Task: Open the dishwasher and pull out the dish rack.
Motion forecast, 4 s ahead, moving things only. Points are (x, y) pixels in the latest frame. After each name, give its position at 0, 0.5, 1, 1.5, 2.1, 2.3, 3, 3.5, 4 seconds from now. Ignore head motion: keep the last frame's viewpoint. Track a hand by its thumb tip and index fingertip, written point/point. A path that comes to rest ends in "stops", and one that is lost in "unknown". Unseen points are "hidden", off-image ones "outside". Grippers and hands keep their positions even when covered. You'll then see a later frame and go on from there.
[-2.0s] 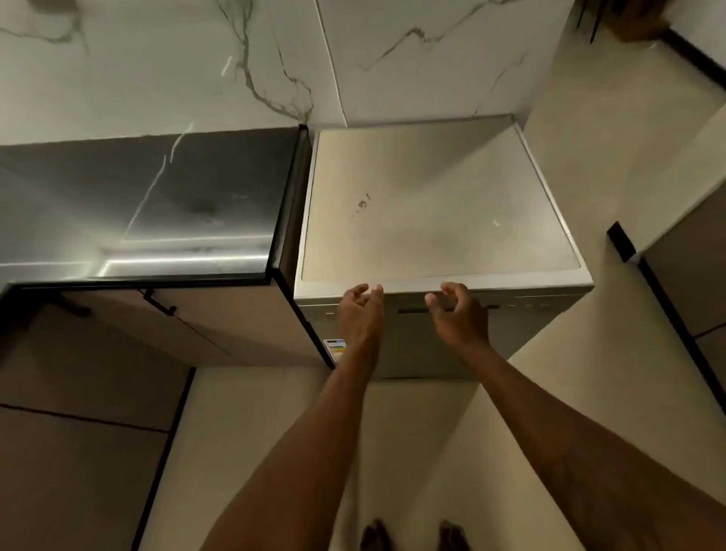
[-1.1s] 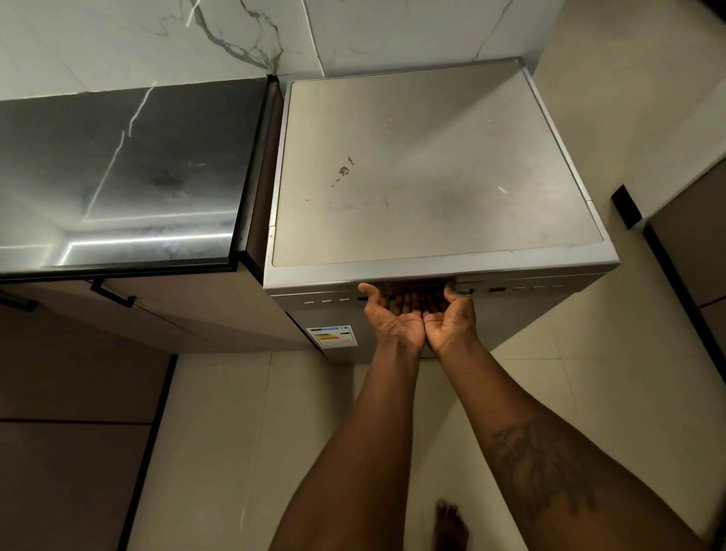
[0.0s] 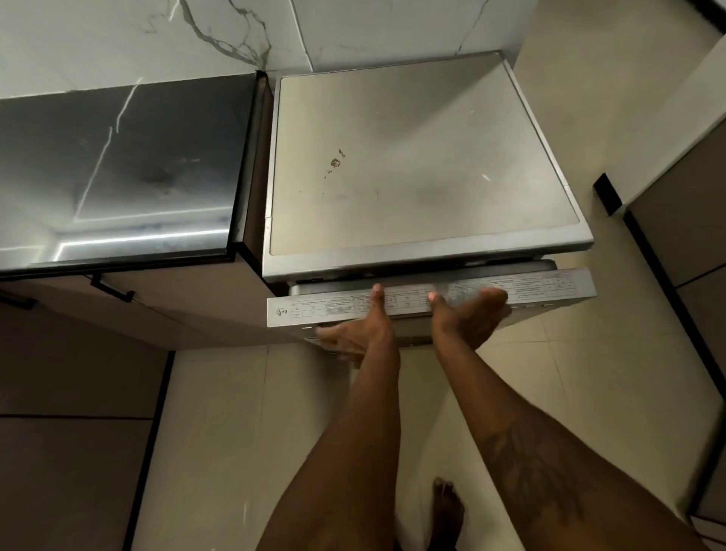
silver dishwasher door: (425, 318) (424, 362) (428, 429) (419, 449) (417, 445) (415, 440) stops
left hand: (382, 283)/(324, 334) (393, 369)/(353, 327) (404, 468)/(390, 447) (408, 536)/(403, 518) (405, 532)/(398, 522) (404, 527)/(397, 518) (409, 511)/(398, 506) (402, 451)/(397, 441) (396, 355)/(389, 339)
right hand: (435, 292)/(482, 292) (423, 378)/(423, 332) (429, 456)/(425, 438) (426, 537)/(422, 512) (424, 529)/(419, 511) (424, 529)/(418, 507) (421, 513)/(420, 499) (419, 452)/(420, 452) (406, 356)/(406, 351)

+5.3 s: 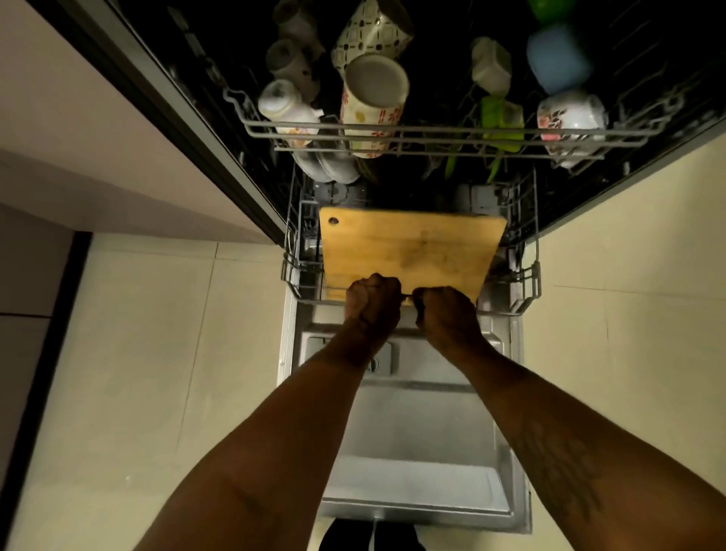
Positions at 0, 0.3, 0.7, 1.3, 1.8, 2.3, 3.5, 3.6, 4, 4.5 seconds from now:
wire rack with plates and cutting board: (411, 227) (409, 250) (409, 300) (407, 337) stops
wire rack with cups and bowls: (442, 91) (442, 91) (442, 91) (442, 91) (443, 95) (442, 125) (460, 326) (462, 336) (505, 460) (505, 460)
left hand: (396, 292)/(390, 291) (390, 363)/(389, 359) (393, 449)/(384, 433) (386, 407)/(389, 409) (395, 156)/(384, 108) (368, 203)/(369, 205) (352, 444)/(366, 436) (352, 463)/(367, 459) (377, 527)/(351, 494) unknown
right hand: (415, 300)/(416, 304) (421, 381)/(418, 383) (415, 458)/(414, 463) (419, 423)/(412, 409) (444, 161)/(458, 94) (451, 227)/(442, 199) (446, 426)/(446, 418) (450, 432)/(448, 413) (451, 503)/(459, 485) unknown

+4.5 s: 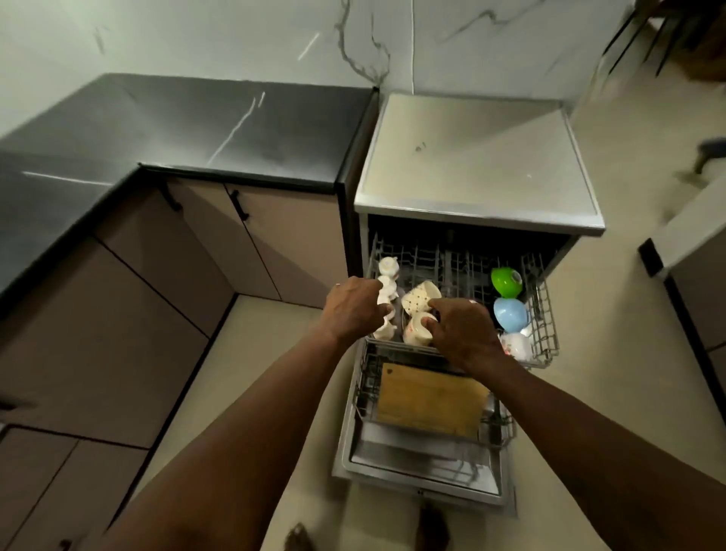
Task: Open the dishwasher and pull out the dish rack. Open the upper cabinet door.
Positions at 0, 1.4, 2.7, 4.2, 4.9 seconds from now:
left hand: (391, 304)/(380, 296) outside outside outside outside
right hand: (425, 320)/(432, 306) outside outside outside outside

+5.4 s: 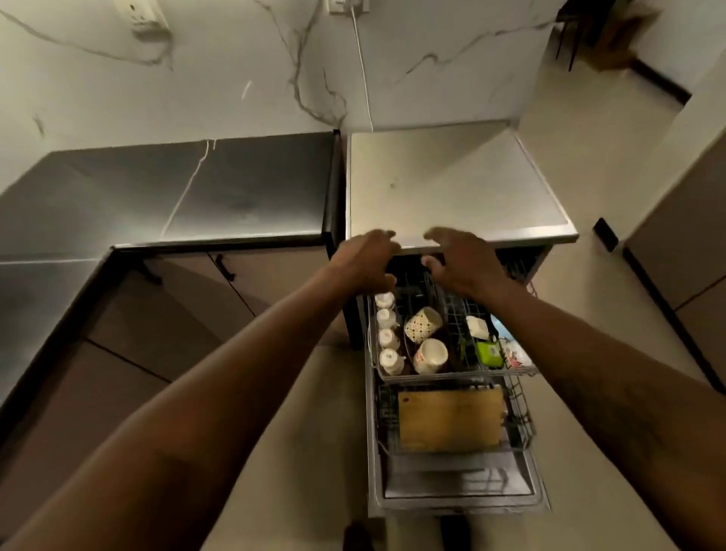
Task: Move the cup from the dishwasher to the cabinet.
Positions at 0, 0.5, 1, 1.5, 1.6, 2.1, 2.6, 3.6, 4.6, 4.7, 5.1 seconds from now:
cream mug with black lattice pattern: (423, 325) (434, 320) (429, 322) (400, 301) (391, 295) (224, 243) (93, 128) outside outside outside outside
cream mug with red flowers: (430, 357) (436, 349) (431, 352) (437, 305) (427, 298) (262, 229) (119, 99) outside outside outside outside
left hand: (394, 277)/(396, 249) (433, 337)/(436, 311) (434, 335)/(434, 311) (408, 316)/(407, 285) (399, 311)/(397, 279) (235, 269)/(233, 229) (117, 160)/(99, 93) outside outside outside outside
right hand: (423, 259)/(426, 236) (432, 355)/(437, 337) (425, 362)/(434, 342) (430, 320)/(444, 293) (418, 314)/(434, 285) (268, 254)/(289, 208) (145, 137)/(153, 76) outside outside outside outside

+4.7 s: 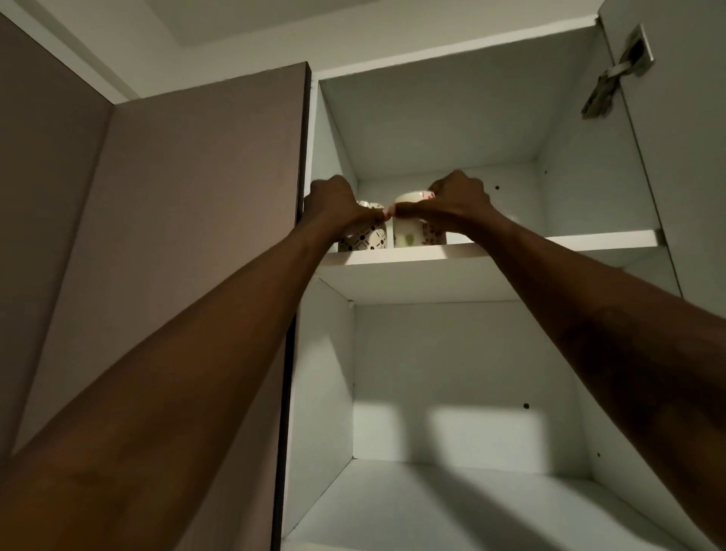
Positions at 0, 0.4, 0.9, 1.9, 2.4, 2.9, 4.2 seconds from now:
left hand: (402, 210)/(354, 217) (374, 227)/(338, 219) (379, 289)/(351, 266) unknown
right hand: (392, 201)/(426, 213) (386, 237)/(436, 196) (396, 299)/(417, 269) unknown

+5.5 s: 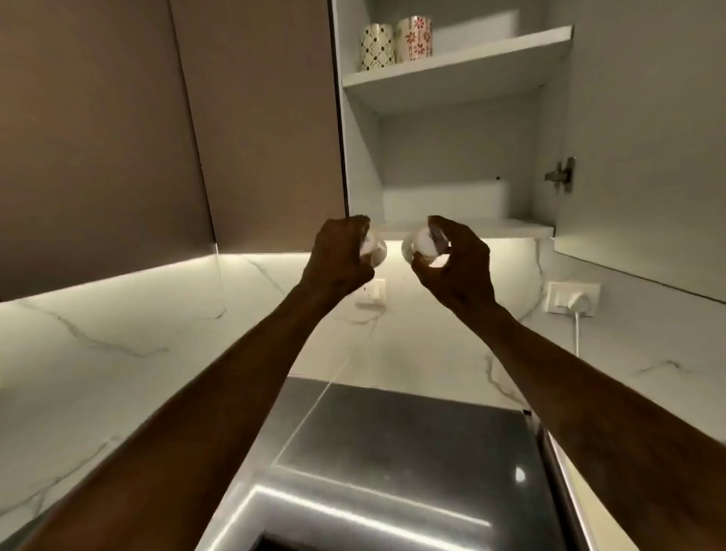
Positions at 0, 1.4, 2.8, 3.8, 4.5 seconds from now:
small white floral teacup: (424, 245) (394, 211) hidden hidden hidden
small white floral teacup: (372, 248) (371, 217) hidden hidden hidden
left hand: (365, 265)/(362, 249) (372, 233)/(373, 206) outside outside outside
right hand: (417, 260)/(434, 226) (410, 228)/(423, 209) outside outside outside

